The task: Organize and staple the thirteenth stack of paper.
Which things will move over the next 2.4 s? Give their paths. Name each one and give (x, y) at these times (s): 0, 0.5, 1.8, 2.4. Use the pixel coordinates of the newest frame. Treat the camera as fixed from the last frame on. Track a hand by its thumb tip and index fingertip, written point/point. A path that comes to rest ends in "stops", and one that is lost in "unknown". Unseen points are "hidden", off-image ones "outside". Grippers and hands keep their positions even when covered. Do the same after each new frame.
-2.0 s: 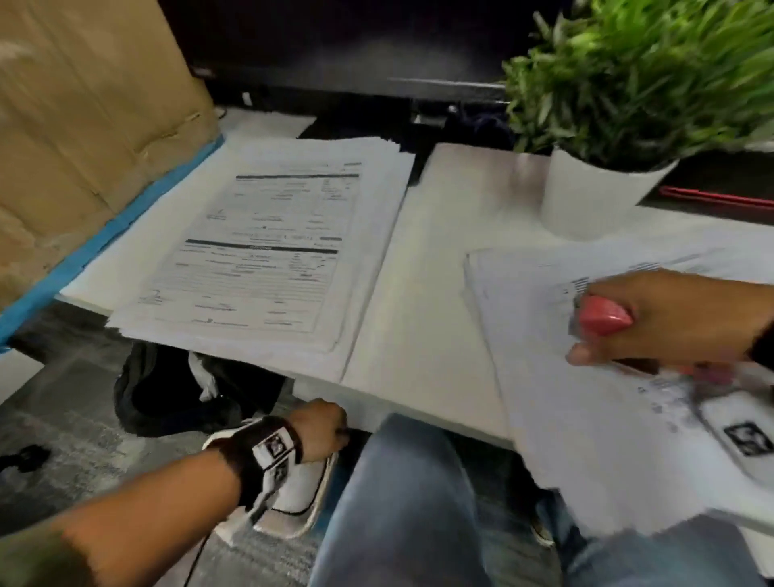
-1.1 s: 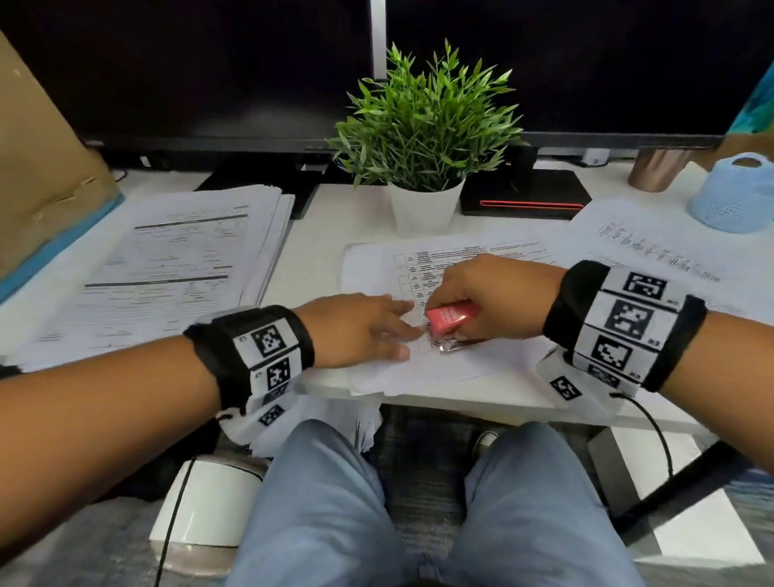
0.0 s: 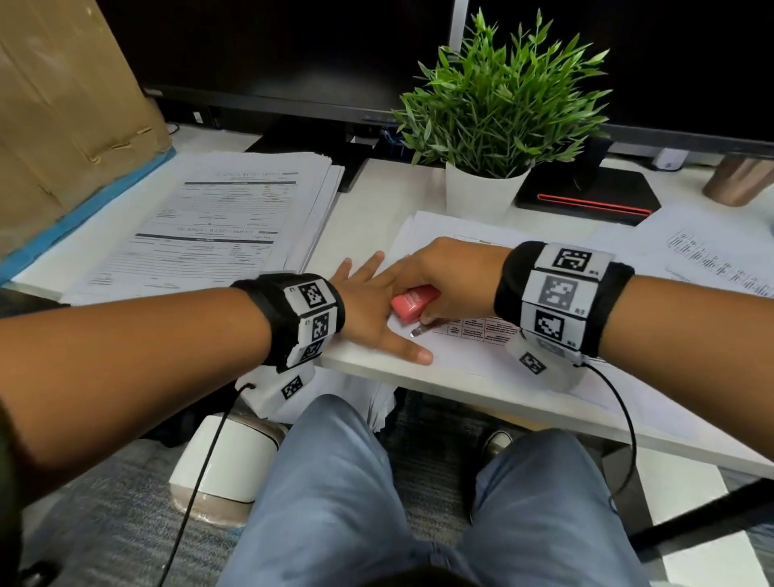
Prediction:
pink stapler: (418, 306) (407, 313) (430, 330) (453, 319)
left hand: (430, 361)/(426, 287) (427, 370)/(421, 290) (426, 374)/(414, 303) (427, 367)/(417, 294)
right hand: (419, 319)/(392, 304) (407, 331)/(386, 318) (402, 338)/(400, 326) (401, 316)/(410, 311)

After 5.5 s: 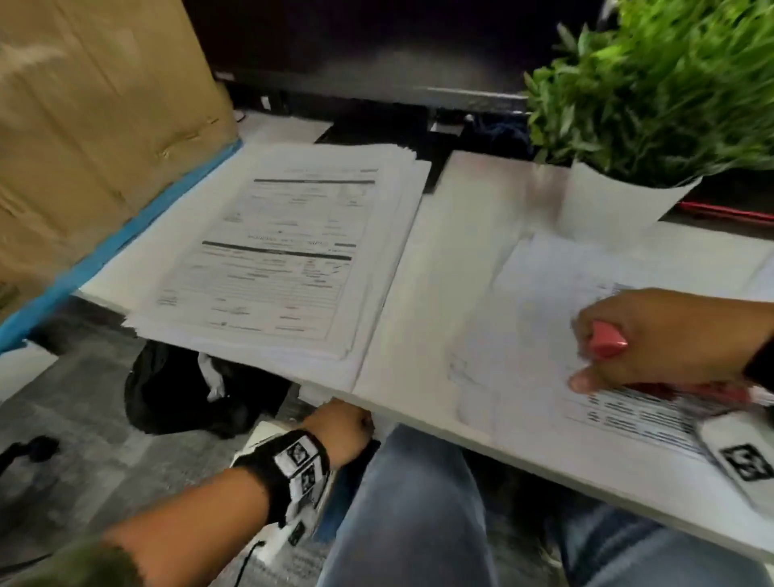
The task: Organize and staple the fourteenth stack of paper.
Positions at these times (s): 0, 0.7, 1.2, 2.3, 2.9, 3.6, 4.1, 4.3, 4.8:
stack of printed table sheets: (629, 393) (629, 393) (629, 393) (604, 284) (742, 215) (768, 236) (702, 273) (748, 218) (676, 281)

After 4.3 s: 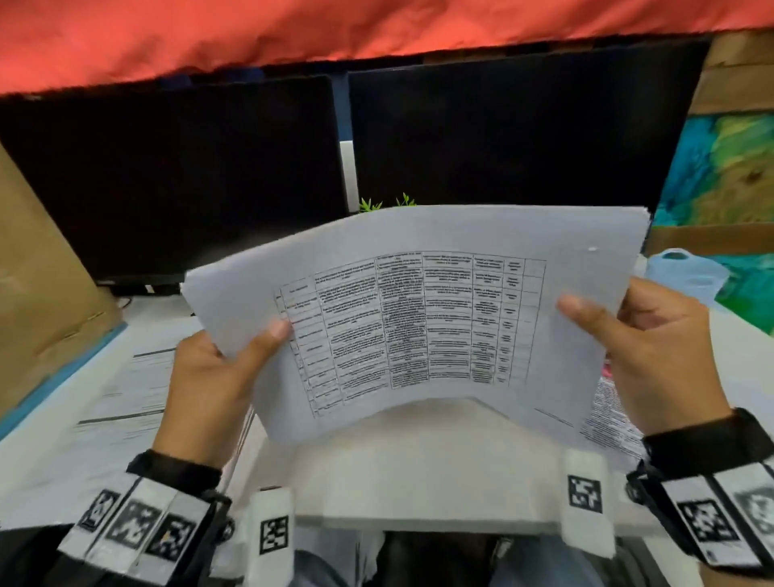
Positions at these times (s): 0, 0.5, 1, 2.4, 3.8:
pink stapler: hidden hidden hidden (574, 226) (384, 275)
stack of printed table sheets: (417, 327) (423, 363) (426, 357) (419, 422) (402, 480)
left hand: (289, 332)/(285, 307) (301, 354)/(302, 338) (369, 306)/(262, 203) (356, 365)/(375, 362) (413, 346)/(402, 351)
right hand: (572, 301)/(563, 272) (553, 330)/(545, 318) (491, 284)/(514, 304) (617, 170)/(595, 190) (421, 179)/(417, 251)

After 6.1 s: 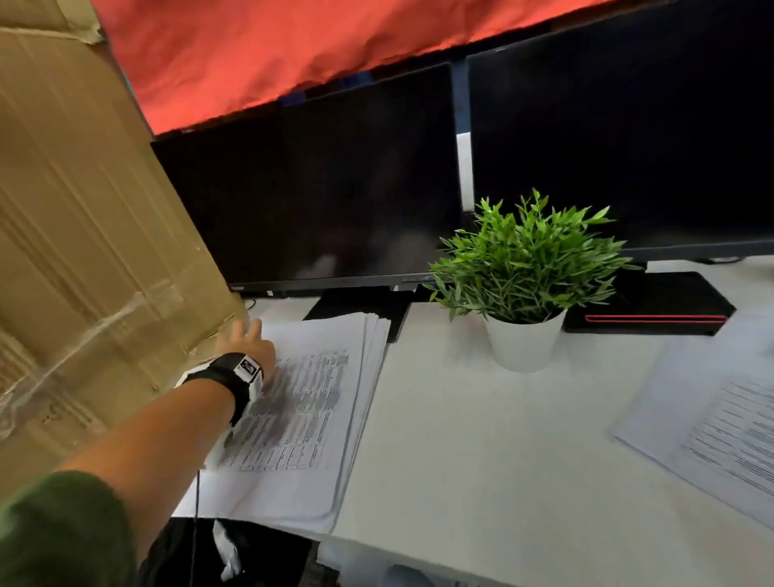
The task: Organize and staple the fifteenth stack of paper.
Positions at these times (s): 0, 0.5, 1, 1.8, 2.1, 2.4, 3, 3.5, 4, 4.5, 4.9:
pink stapler: hidden outside outside outside outside outside outside (643, 504) (614, 503) (604, 508) (626, 562)
loose stack of printed table sheets: (732, 430) (732, 430) outside outside (738, 534) (743, 545) outside outside outside stops

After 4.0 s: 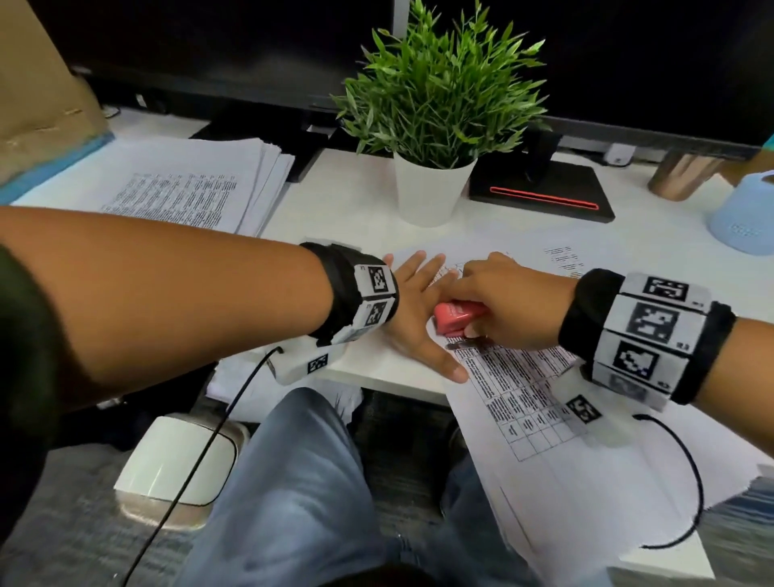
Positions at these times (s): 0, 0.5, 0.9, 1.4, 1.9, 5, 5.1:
pink stapler: (462, 321) (453, 321) (457, 354) (493, 332) (490, 321) hidden hidden
left hand: (460, 376)/(457, 274) (459, 381)/(466, 293) (457, 386)/(459, 277) (457, 383)/(458, 290) (455, 380)/(458, 277) unknown
right hand: (461, 325)/(426, 312) (435, 350)/(436, 318) (445, 348)/(444, 339) (439, 341)/(445, 318) (437, 323)/(438, 309) unknown

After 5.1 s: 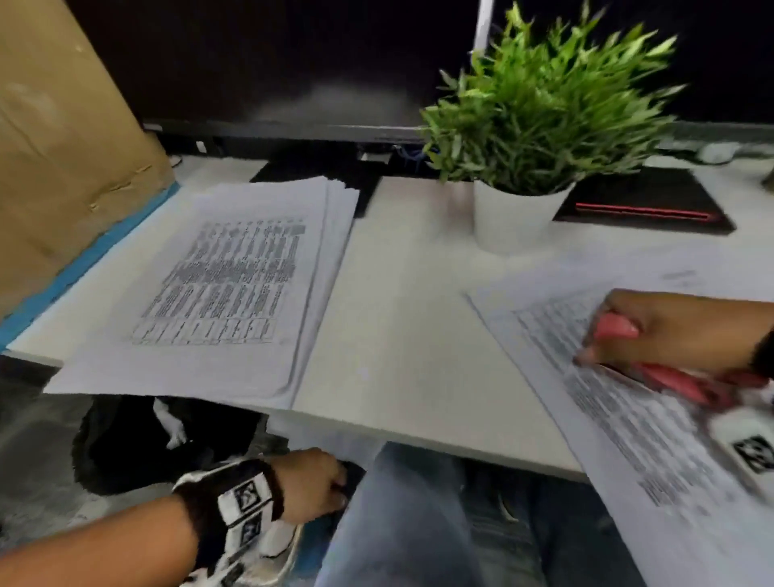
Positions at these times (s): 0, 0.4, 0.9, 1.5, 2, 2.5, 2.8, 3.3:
pink stapler: hidden (670, 354) (678, 351) (585, 316) (535, 307) (529, 312) (537, 316) (551, 323)

